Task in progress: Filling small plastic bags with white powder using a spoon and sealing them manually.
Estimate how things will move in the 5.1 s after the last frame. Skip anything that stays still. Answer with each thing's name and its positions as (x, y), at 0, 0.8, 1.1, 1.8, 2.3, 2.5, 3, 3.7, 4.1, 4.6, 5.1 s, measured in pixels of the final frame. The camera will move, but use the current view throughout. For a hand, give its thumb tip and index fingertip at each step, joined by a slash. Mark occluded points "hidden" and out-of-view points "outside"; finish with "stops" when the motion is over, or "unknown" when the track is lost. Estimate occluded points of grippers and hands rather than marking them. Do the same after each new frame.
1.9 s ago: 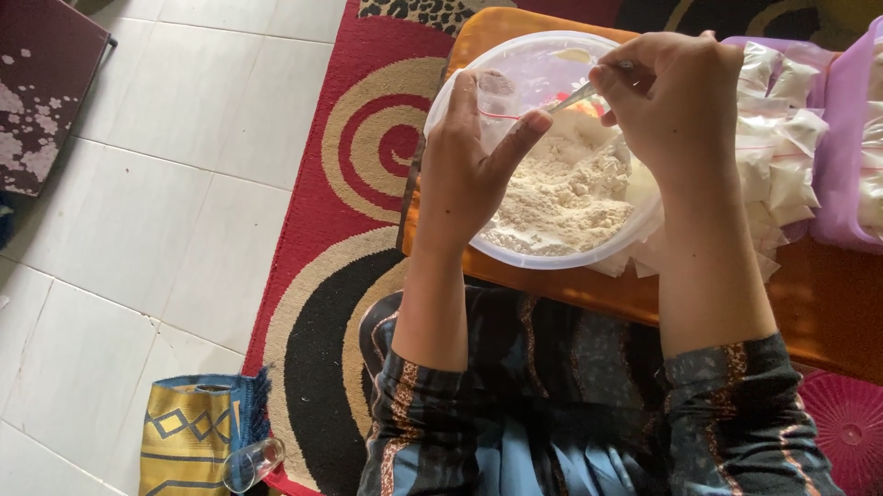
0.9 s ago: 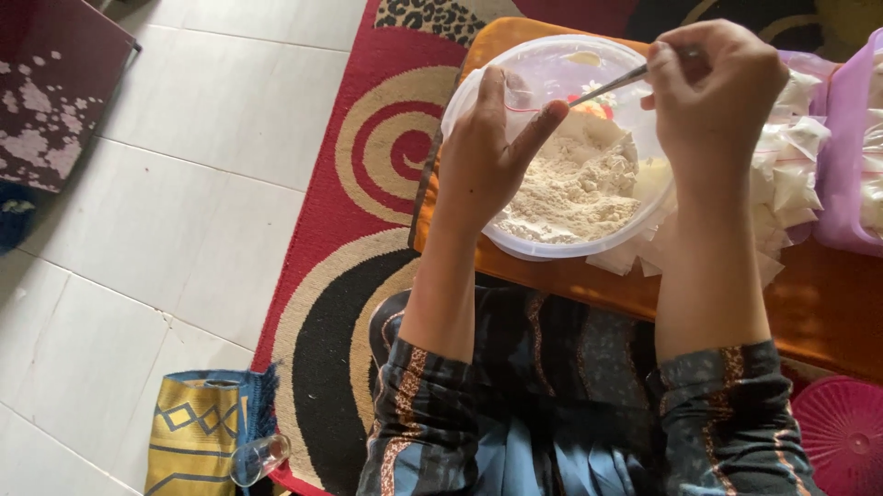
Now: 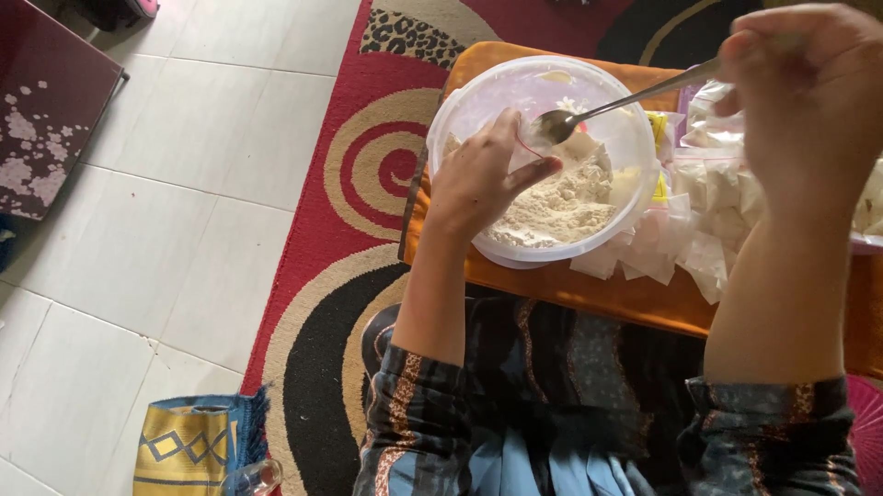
long metal spoon: (655, 91) (642, 81) (562, 105) (567, 109) (626, 98) (664, 96) (690, 88) (618, 141) (685, 75) (560, 104) (555, 115)
small clear zip bag with red seal: (528, 149) (482, 111) (470, 101) (479, 104) (494, 118) (515, 135) (534, 147) (527, 144) (515, 133) (498, 119) (498, 118)
left hand: (563, 167)/(513, 122) (509, 108)/(486, 91) (502, 101)/(476, 83) (514, 103)/(487, 82) (528, 115)/(493, 101) (541, 136)/(501, 102) (560, 162)/(513, 117) (557, 156)/(523, 151) (538, 133)/(500, 97) (530, 113)/(496, 100) (531, 114)/(496, 100)
right hand: (724, 40)/(751, 29) (697, 39)/(721, 35) (578, 75)/(585, 64) (584, 77)/(593, 73) (692, 53)/(690, 59) (747, 48)/(761, 47) (792, 42)/(800, 33) (636, 129)/(661, 128) (821, 98)/(796, 102) (573, 72)/(576, 69) (559, 105)/(561, 103)

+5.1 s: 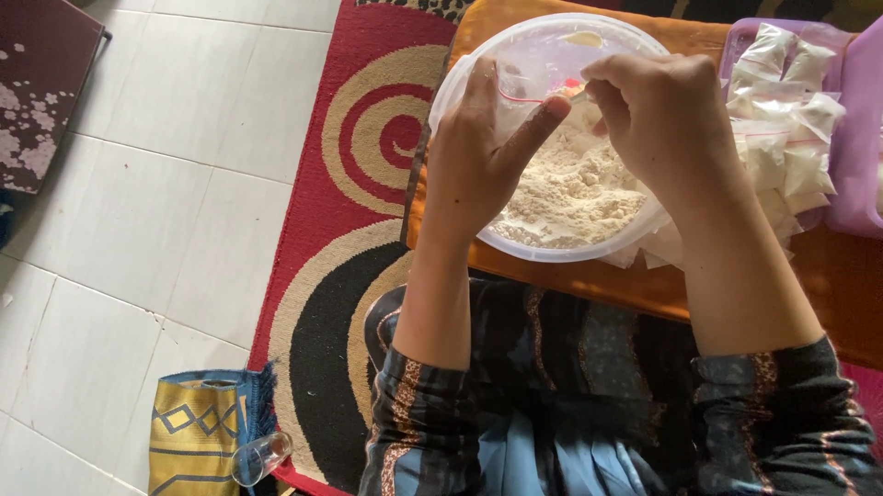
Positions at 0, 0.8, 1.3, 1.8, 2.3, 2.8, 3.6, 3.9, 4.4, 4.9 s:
long metal spoon: (584, 94) (615, 73) (723, 72) (754, 64) (675, 147) (707, 81) (590, 102) (589, 104) (608, 94) (664, 73)
small clear zip bag with red seal: (516, 106) (519, 109) (534, 114) (558, 135) (550, 129) (517, 102) (516, 109) (517, 110) (523, 114) (534, 112)
left hand: (560, 105)/(512, 81) (563, 110)/(517, 85) (567, 126)/(519, 73) (591, 158)/(537, 97) (579, 138)/(544, 92) (552, 105)/(518, 69) (555, 112)/(516, 76) (559, 114)/(515, 85) (567, 116)/(517, 84) (573, 119)/(522, 81)
right hand: (589, 81)/(592, 78) (652, 33)/(644, 36) (839, 37)/(852, 19) outside (708, 151)/(713, 135) (809, 56)/(812, 24) (606, 82)/(607, 77) (609, 78)/(610, 83) (637, 65)/(642, 51) (747, 30)/(737, 35)

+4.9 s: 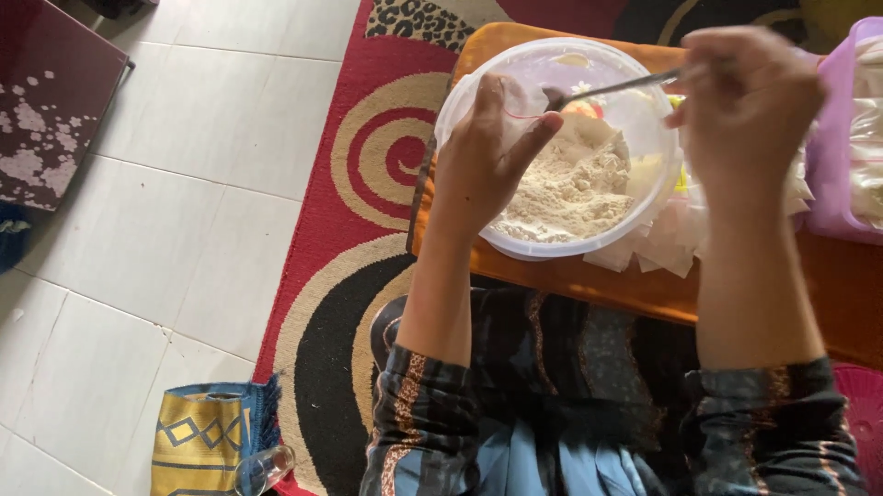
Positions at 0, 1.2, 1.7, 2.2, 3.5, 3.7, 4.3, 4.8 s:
long metal spoon: (632, 84) (658, 99) (572, 94) (565, 117) (672, 59) (703, 52) (624, 118) (670, 55)
small clear zip bag with red seal: (520, 114) (528, 120) (499, 99) (504, 106) (530, 123) (544, 132) (535, 133) (514, 113)
left hand: (551, 117)/(510, 91) (548, 123)/(514, 89) (527, 98)/(503, 84) (540, 106)/(507, 100) (554, 133)/(509, 87) (569, 151)/(524, 100) (563, 141)/(533, 129) (530, 120)/(505, 85)
right hand: (698, 47)/(690, 51) (741, 110)/(742, 99) (583, 80)/(583, 81) (577, 108)/(580, 96) (757, 19)/(763, 3) outside/(833, 14) (649, 95)/(647, 93) (739, 28)/(739, 18)

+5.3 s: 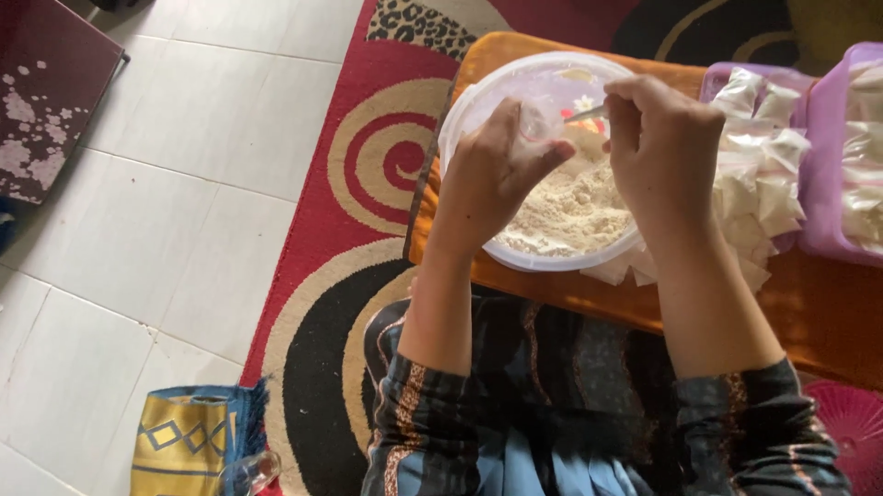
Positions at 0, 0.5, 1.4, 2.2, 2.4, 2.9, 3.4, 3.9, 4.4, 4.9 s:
long metal spoon: (593, 113) (592, 114) (581, 130) (591, 129) (591, 127) (592, 127) (597, 118) (593, 124) stops
small clear zip bag with red seal: (537, 131) (533, 137) (511, 119) (517, 127) stops
left hand: (567, 147)/(529, 123) (565, 144)/(530, 118) (545, 122)/(522, 105) (554, 128)/(530, 119) (553, 129)/(530, 122) (558, 128)/(529, 120) stops
right hand: (611, 90)/(611, 90) (609, 96)/(614, 90) (598, 115)/(601, 107) (613, 116)/(609, 105) (611, 109)/(607, 108) (616, 114)/(611, 104) (623, 92)/(622, 86) (619, 107)/(612, 109) (612, 105)/(609, 102) (612, 107)/(609, 111)

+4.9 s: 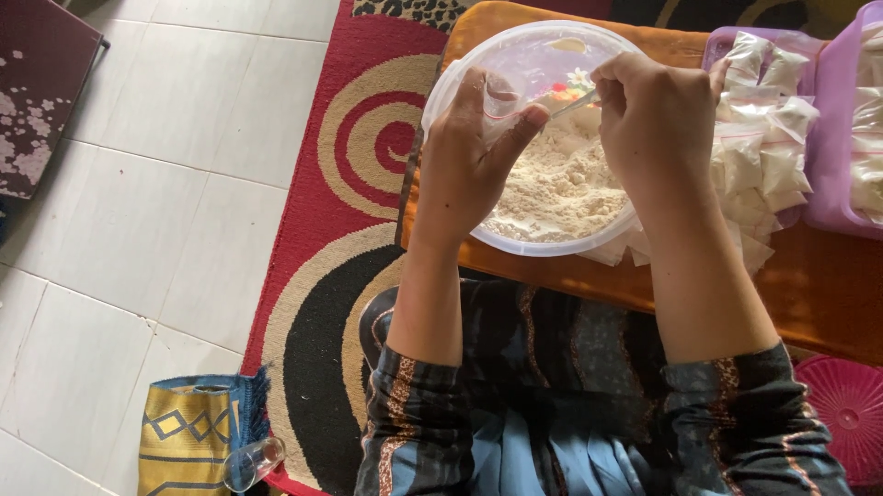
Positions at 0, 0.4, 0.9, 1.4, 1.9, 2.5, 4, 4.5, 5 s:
long metal spoon: (582, 101) (601, 81) (699, 36) (614, 101) (654, 80) (590, 78) (597, 86) (693, 37) (627, 99)
small clear zip bag with red seal: (501, 110) (497, 111) (529, 129) (520, 128) (508, 110) (523, 114) (507, 113) (530, 129) (520, 118)
left hand: (541, 113)/(507, 94) (537, 112)/(505, 94) (562, 152)/(507, 90) (556, 148)/(506, 100) (535, 118)/(497, 81) (555, 131)/(499, 79) (531, 116)/(490, 82) (560, 146)/(508, 102) (547, 129)/(516, 113)
right hand: (605, 80)/(601, 84) (644, 45)/(640, 40) outside (662, 59)/(647, 74) (739, 68)/(745, 69) (610, 41)/(606, 58) (642, 39)/(638, 48) outside (677, 70)/(674, 84)

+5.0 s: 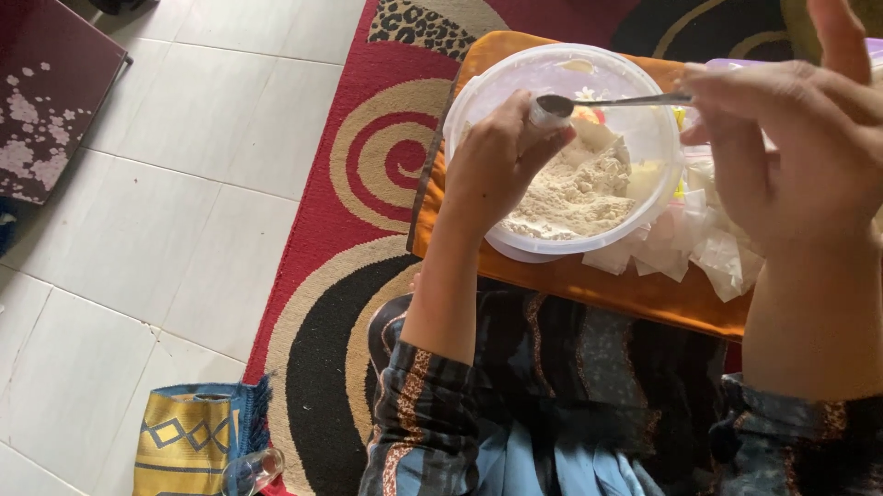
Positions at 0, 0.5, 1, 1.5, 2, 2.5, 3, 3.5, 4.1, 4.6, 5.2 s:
long metal spoon: (646, 101) (642, 71) (592, 108) (588, 116) (593, 115) (596, 111) (597, 109) (586, 124) (592, 118) (597, 119) (663, 71)
small clear zip bag with red seal: (544, 121) (526, 96) (524, 120) (530, 124) (532, 125) (530, 116) (530, 116) (529, 120) (528, 122) (530, 123) (538, 128)
left hand: (569, 131)/(539, 118) (535, 101)/(528, 72) (559, 117)/(525, 104) (572, 137)/(534, 112) (576, 139)/(537, 113) (561, 124)/(522, 101) (567, 129)/(521, 90) (568, 128)/(518, 97) (567, 130)/(522, 108) (569, 128)/(530, 113) (573, 138)/(526, 128)
right hand: (691, 75)/(689, 86) (683, 40)/(677, 42) (606, 90)/(606, 92) (609, 95)/(607, 90) (610, 97)/(608, 89) (613, 92)/(615, 86) (617, 93)/(610, 94) (599, 116)/(600, 113) (616, 101)/(610, 94) (619, 96)/(612, 91) (744, 40)/(744, 29)

